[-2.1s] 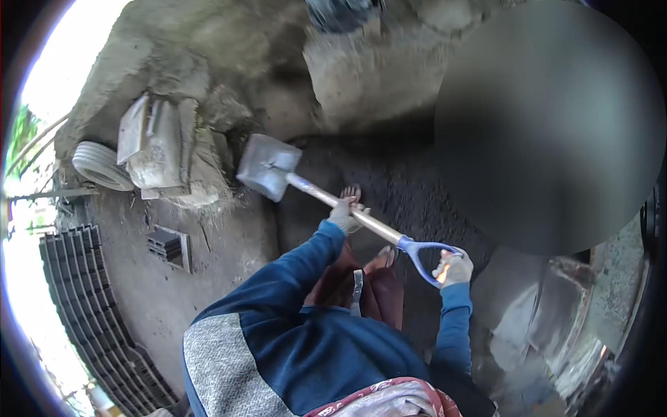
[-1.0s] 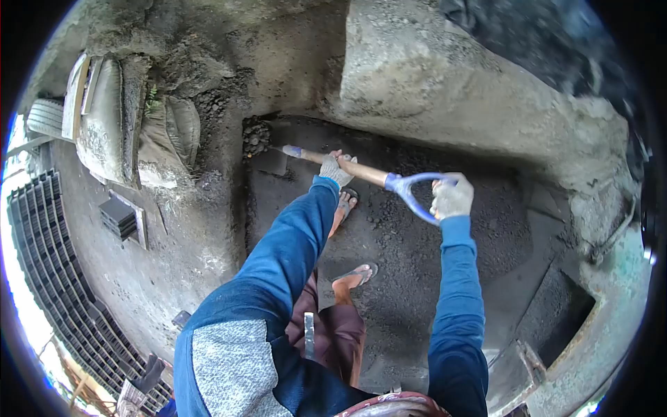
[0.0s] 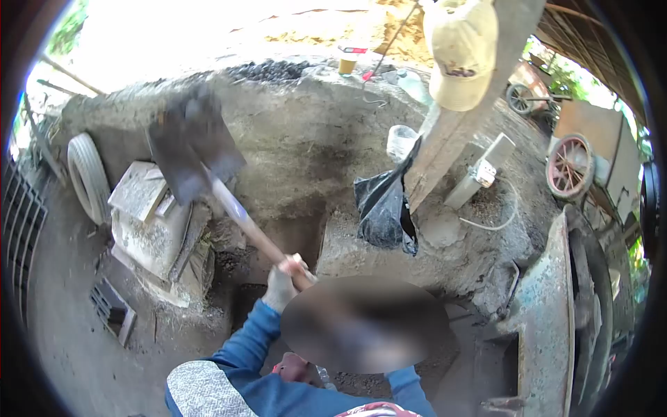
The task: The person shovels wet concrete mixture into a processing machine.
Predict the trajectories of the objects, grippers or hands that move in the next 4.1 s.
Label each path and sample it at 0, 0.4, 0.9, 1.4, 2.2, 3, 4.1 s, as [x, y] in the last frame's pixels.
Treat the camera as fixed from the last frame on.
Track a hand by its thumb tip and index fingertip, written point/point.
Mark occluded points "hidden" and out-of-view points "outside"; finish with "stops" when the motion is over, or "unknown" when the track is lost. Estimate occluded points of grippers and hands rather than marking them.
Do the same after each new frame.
shovel with blue D-handle: [266, 247] [311, 347] [321, 413] [341, 410] [353, 390] outside [266, 309]
left hand: [296, 259]/[297, 269] [282, 311]/[283, 318] [316, 369]/[313, 373] [340, 379]/[338, 381] [352, 385]/[348, 386] [327, 414]/[322, 414] [217, 271]/[214, 273]
right hand: [385, 344]/[388, 346] [404, 388]/[407, 384] outside outside outside [331, 409]/[328, 408] [273, 309]/[268, 313]

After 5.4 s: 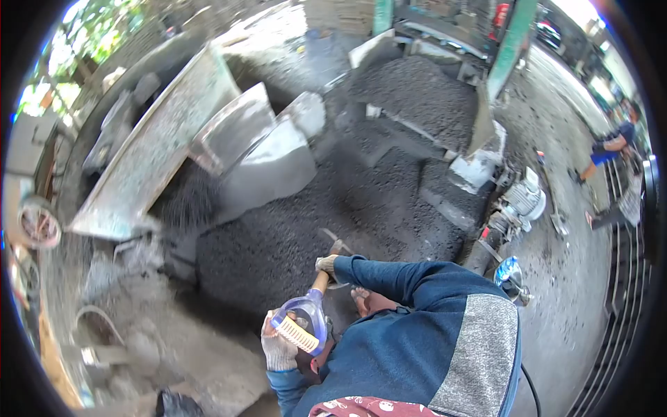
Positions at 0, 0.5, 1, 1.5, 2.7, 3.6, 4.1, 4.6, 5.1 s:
shovel with blue D-handle: [322, 279] [323, 276] [346, 264] [393, 203] [415, 167] [397, 174] [357, 140] [397, 157] [374, 205]
left hand: [268, 317]/[286, 314] [305, 263]/[308, 266] [320, 261]/[322, 265] [374, 195]/[374, 198] [415, 159]/[415, 161] [409, 175]/[407, 177] [365, 142]/[363, 147] [412, 172]/[412, 173] [370, 201]/[368, 202]
right hand: [319, 276]/[316, 274] [344, 260]/[334, 257] [417, 251]/[425, 227] [451, 217]/[462, 197] [441, 183]/[440, 183] [441, 204]/[438, 204] [388, 148]/[386, 151] [431, 160]/[429, 162] [413, 236]/[418, 235]

